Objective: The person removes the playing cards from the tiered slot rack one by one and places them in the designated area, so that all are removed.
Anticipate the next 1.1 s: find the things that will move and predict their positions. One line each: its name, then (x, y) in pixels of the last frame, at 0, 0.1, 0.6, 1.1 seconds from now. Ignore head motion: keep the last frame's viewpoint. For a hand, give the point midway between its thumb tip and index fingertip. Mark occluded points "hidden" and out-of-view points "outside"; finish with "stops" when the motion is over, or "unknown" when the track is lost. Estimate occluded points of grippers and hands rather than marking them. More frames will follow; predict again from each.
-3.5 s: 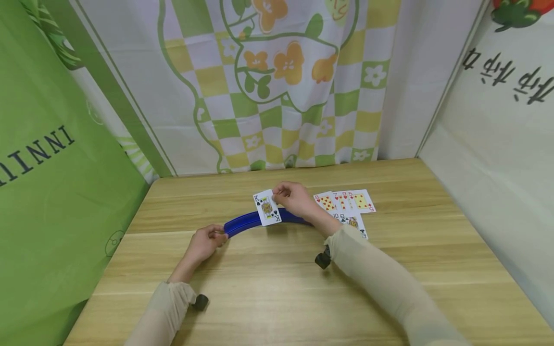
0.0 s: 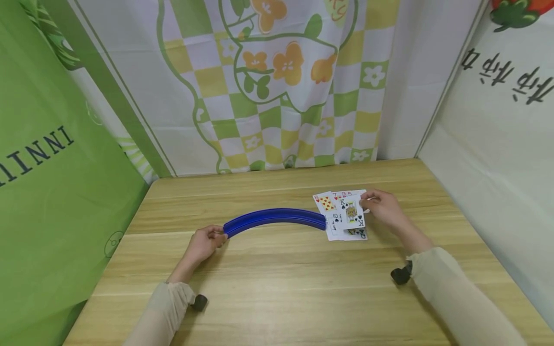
king of spades playing card: (351, 211) (353, 213) (361, 221) (365, 225)
right hand: (362, 201) (364, 201) (371, 208) (376, 214)

